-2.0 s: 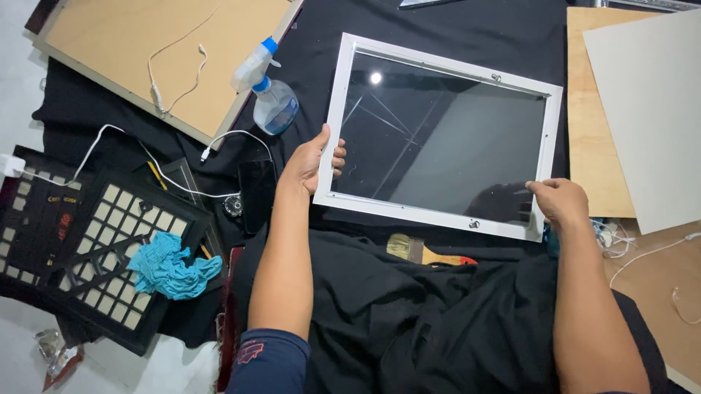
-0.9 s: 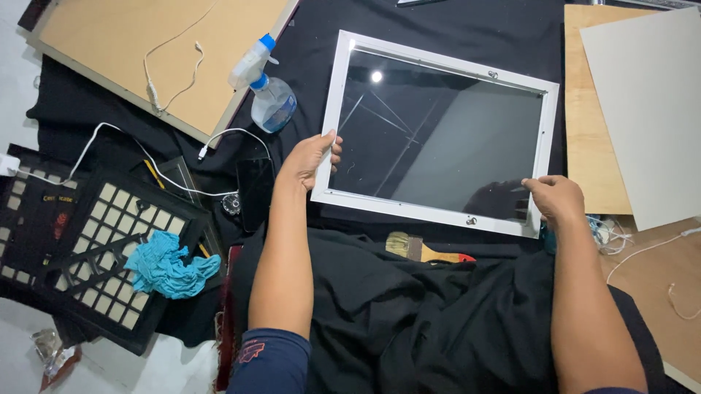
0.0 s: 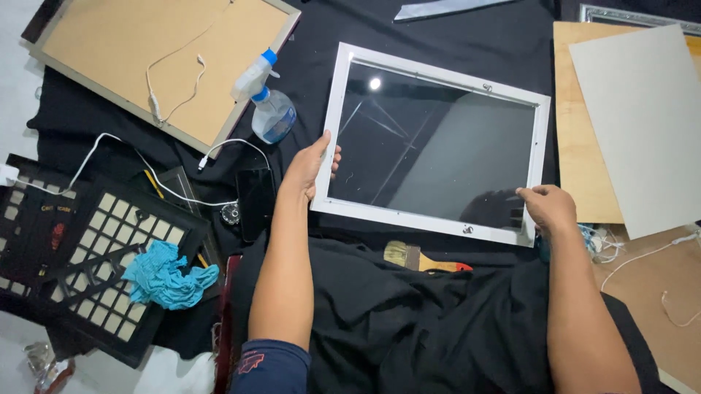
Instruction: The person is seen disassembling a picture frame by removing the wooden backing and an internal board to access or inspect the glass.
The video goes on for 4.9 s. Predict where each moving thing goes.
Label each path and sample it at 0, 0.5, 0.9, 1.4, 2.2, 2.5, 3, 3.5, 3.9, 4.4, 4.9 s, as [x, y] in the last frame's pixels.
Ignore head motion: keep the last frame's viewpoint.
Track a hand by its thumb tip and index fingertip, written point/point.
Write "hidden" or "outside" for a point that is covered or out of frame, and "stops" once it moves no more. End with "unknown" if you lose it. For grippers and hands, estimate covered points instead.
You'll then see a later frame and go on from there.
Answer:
white picture frame with glass: [434, 146] [435, 147] [427, 151] [423, 159] [430, 170] [431, 171] [431, 173] [433, 171] [434, 160] [433, 154] [437, 153]
left hand: [327, 133]/[338, 151] [332, 127]/[346, 150] [323, 115]/[347, 139] [310, 117]/[342, 141] [315, 126]/[333, 136] [317, 125]/[334, 134] [315, 120]/[332, 135] [331, 127]/[344, 130] [342, 137]/[342, 126] [336, 131]/[338, 120] [339, 135]/[334, 117]
right hand: [523, 192]/[529, 199] [526, 192]/[535, 200] [421, 168]/[423, 142] [357, 201]/[356, 170] [469, 223]/[481, 199] [468, 226]/[479, 202] [470, 224]/[479, 202] [470, 227]/[480, 205] [515, 215]/[539, 199] [512, 217]/[537, 200] [518, 210]/[542, 202]

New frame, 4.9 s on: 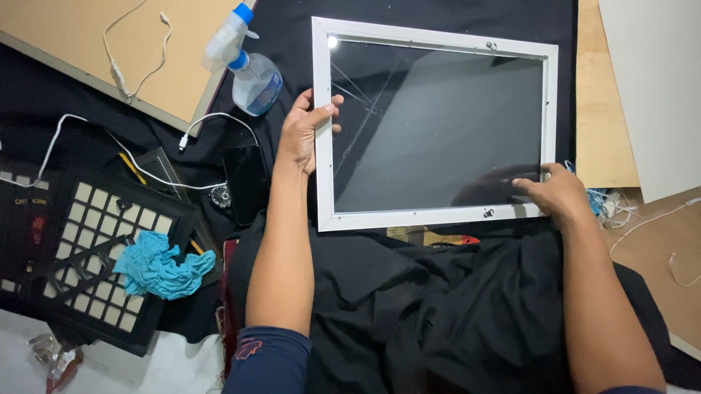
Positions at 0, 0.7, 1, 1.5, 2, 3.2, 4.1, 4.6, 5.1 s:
white picture frame with glass: [437, 126] [424, 142] [415, 142] [412, 142] [412, 144] [431, 137] [432, 132] [439, 128] [444, 122]
left hand: [331, 109]/[324, 88] [330, 119]/[318, 97] [322, 111]/[310, 97] [314, 108]/[311, 105] [321, 111]/[316, 109] [322, 109]/[325, 105] [321, 114]/[326, 101] [329, 119]/[340, 120] [342, 127]/[351, 108]
right hand: [518, 183]/[543, 174] [532, 181]/[552, 171] [526, 177]/[542, 174] [533, 175]/[542, 176] [533, 176]/[542, 175] [540, 175]/[545, 183] [539, 175]/[545, 182] [542, 174]/[549, 178] [549, 177]/[550, 179]

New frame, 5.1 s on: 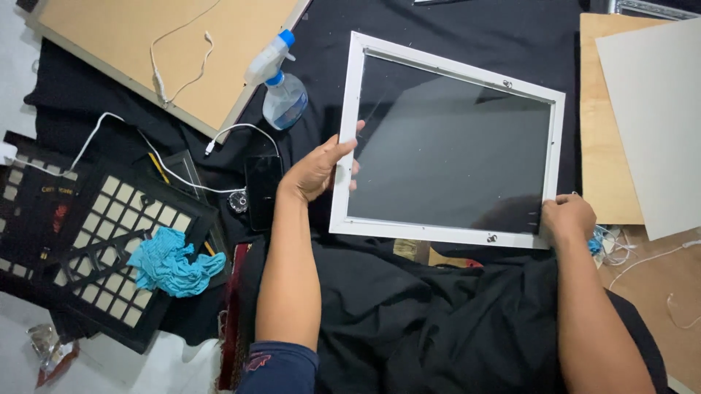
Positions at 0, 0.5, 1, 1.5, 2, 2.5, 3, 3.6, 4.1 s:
white picture frame with glass: [451, 146] [450, 146] [451, 145] [450, 145] [452, 144] [453, 141] [447, 150] [443, 161] [443, 164]
left hand: [354, 142]/[364, 126] [323, 116]/[366, 142] [325, 117]/[365, 135] [329, 116]/[361, 139] [357, 148]/[361, 139] [358, 143]/[366, 134] [347, 141]/[345, 144] [339, 126]/[344, 141] [326, 115]/[350, 123]

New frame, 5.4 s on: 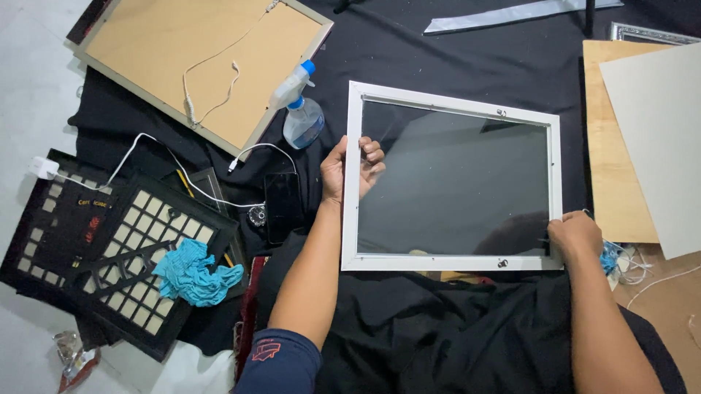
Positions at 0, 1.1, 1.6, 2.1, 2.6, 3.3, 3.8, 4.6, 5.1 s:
white picture frame with glass: [453, 178] [455, 176] [455, 179] [456, 174] [456, 173] [445, 176] [447, 182] [435, 189] [432, 177]
left hand: [346, 140]/[359, 142] [368, 146]/[369, 135] [368, 149]/[367, 138] [367, 156]/[363, 127] [367, 156]/[363, 144] [359, 150]/[351, 138] [366, 152]/[358, 141] [360, 146]/[351, 159] [350, 144]/[344, 153]
right hand: [559, 228]/[559, 229] [564, 226]/[564, 225] [564, 223]/[565, 226] [567, 222]/[566, 221] [569, 221]/[569, 219] [551, 215]/[560, 214] [546, 212]/[564, 208] [555, 193]/[566, 187] [520, 217]/[540, 230]

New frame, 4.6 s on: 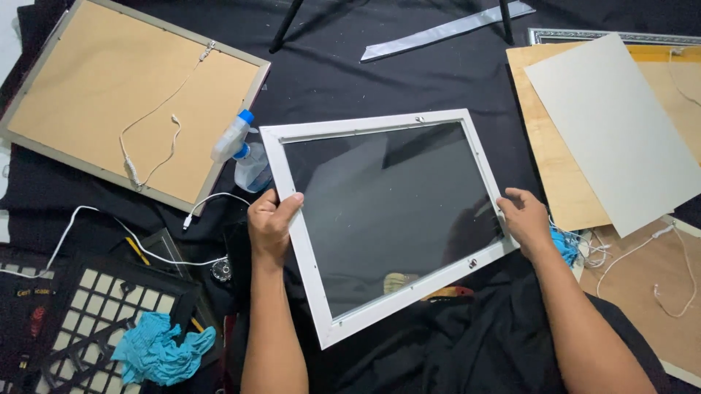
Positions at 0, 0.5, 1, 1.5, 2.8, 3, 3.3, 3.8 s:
white picture frame with glass: [390, 219] [384, 209] [378, 196] [414, 183] [429, 194] stops
left hand: [306, 194]/[299, 208] [296, 193]/[292, 203] [308, 237]/[304, 244] [373, 255]/[367, 259] [324, 234]/[344, 228] [325, 234]/[347, 222] [326, 231]/[334, 252] [328, 233]/[349, 225]
right hand: [501, 201]/[509, 193] [473, 232]/[495, 239] [471, 217]/[476, 201] [482, 214]/[491, 192] [501, 219]/[506, 216] stops

